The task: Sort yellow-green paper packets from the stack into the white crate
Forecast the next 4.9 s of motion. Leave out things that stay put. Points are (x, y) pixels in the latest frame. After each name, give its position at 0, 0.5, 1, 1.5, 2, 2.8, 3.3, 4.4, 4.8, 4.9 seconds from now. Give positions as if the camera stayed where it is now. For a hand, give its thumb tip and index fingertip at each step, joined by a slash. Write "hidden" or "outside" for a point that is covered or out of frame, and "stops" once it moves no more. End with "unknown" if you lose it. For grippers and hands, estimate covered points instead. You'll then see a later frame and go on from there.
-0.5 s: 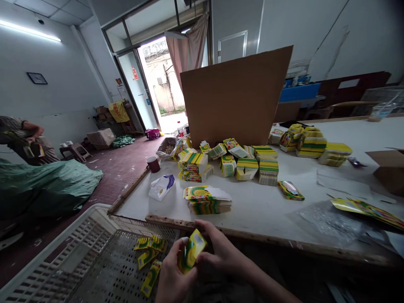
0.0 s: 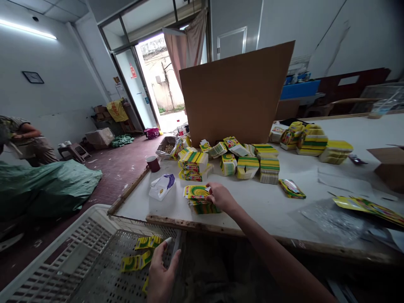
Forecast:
yellow-green paper packet: (199, 193) (174, 246) (179, 261) (183, 244) (195, 248) (204, 255) (204, 254) (200, 260) (151, 246) (151, 248)
left hand: (176, 251)/(169, 243) (164, 249)/(174, 231) (164, 252)/(175, 244) (166, 247)/(173, 236) (210, 264)/(191, 240) (208, 270)/(192, 241) unknown
right hand: (203, 193)/(205, 190) (195, 246)/(193, 233) (188, 292)/(186, 259) (197, 254)/(194, 258) (206, 240)/(212, 209) (203, 241)/(191, 238) (206, 254)/(196, 228) (206, 273)/(200, 248) (209, 198)/(208, 188) (207, 197)/(205, 188)

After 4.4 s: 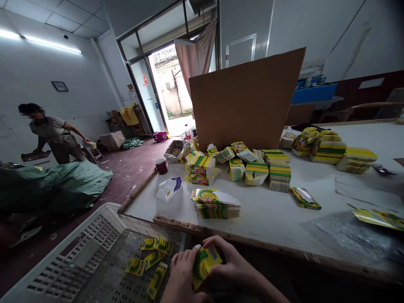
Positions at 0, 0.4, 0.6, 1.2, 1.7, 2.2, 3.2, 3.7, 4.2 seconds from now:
yellow-green paper packet: (206, 263) (157, 246) (158, 247) (163, 255) (166, 261) stops
yellow-green paper packet: (211, 196) (208, 195) (204, 196) (173, 259) (188, 244) (192, 244) (203, 252) (202, 257) (203, 263)
left hand: (207, 290)/(203, 251) (167, 249)/(147, 241) (175, 252)/(160, 242) (160, 251)/(177, 242) (184, 247)/(182, 236) (189, 250)/(190, 243) (212, 273)/(196, 242) (209, 273)/(192, 243) (206, 278)/(199, 251)
right hand: (212, 277)/(206, 251) (216, 202)/(215, 192) (213, 200)/(212, 191) (188, 287)/(188, 257) (197, 256)/(193, 246) (201, 254)/(195, 247) (208, 248)/(212, 215) (205, 261)/(195, 238) (215, 269)/(206, 267)

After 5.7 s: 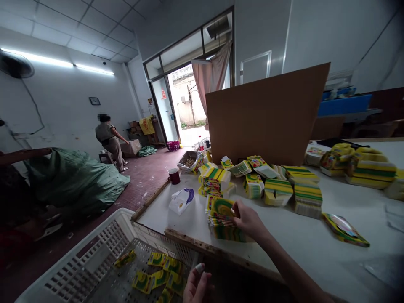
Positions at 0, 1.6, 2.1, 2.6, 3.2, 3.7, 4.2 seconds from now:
yellow-green paper packet: (222, 208) (232, 291) (224, 282) (219, 296) (227, 296) (174, 264) outside
yellow-green paper packet: hidden hidden hidden hidden (229, 213) (225, 212) (220, 212)
left hand: (204, 269)/(201, 265) (213, 286)/(198, 249) (226, 283)/(213, 265) unknown
right hand: (233, 218)/(233, 212) outside (228, 266)/(214, 262) (218, 282)/(207, 268) (233, 302)/(226, 288) (230, 231)/(227, 215) (233, 221)/(226, 211)

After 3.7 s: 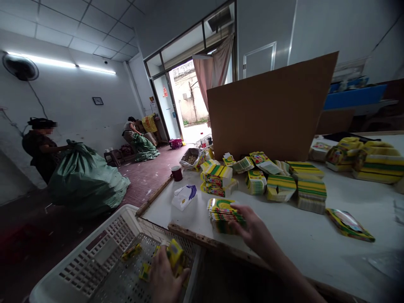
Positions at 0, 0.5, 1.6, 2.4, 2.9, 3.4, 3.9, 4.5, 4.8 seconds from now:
yellow-green paper packet: (175, 255) outside stops
yellow-green paper packet: (226, 207) (221, 208) (202, 255) (225, 271) (218, 282) (225, 287) (225, 285) (139, 280) (139, 280)
left hand: (185, 265)/(170, 249) (205, 280)/(199, 259) (196, 260)/(199, 256) (229, 294)/(212, 254) (230, 296)/(216, 260) outside/(220, 266) outside/(218, 260) (207, 280)/(201, 253) (218, 285)/(215, 257)
right hand: (231, 226)/(227, 210) (233, 217)/(227, 207) (209, 276)/(208, 267) (224, 262)/(218, 247) (218, 290)/(206, 266) (224, 294)/(219, 301) outside/(218, 279) (233, 212)/(229, 205) (232, 211)/(230, 205)

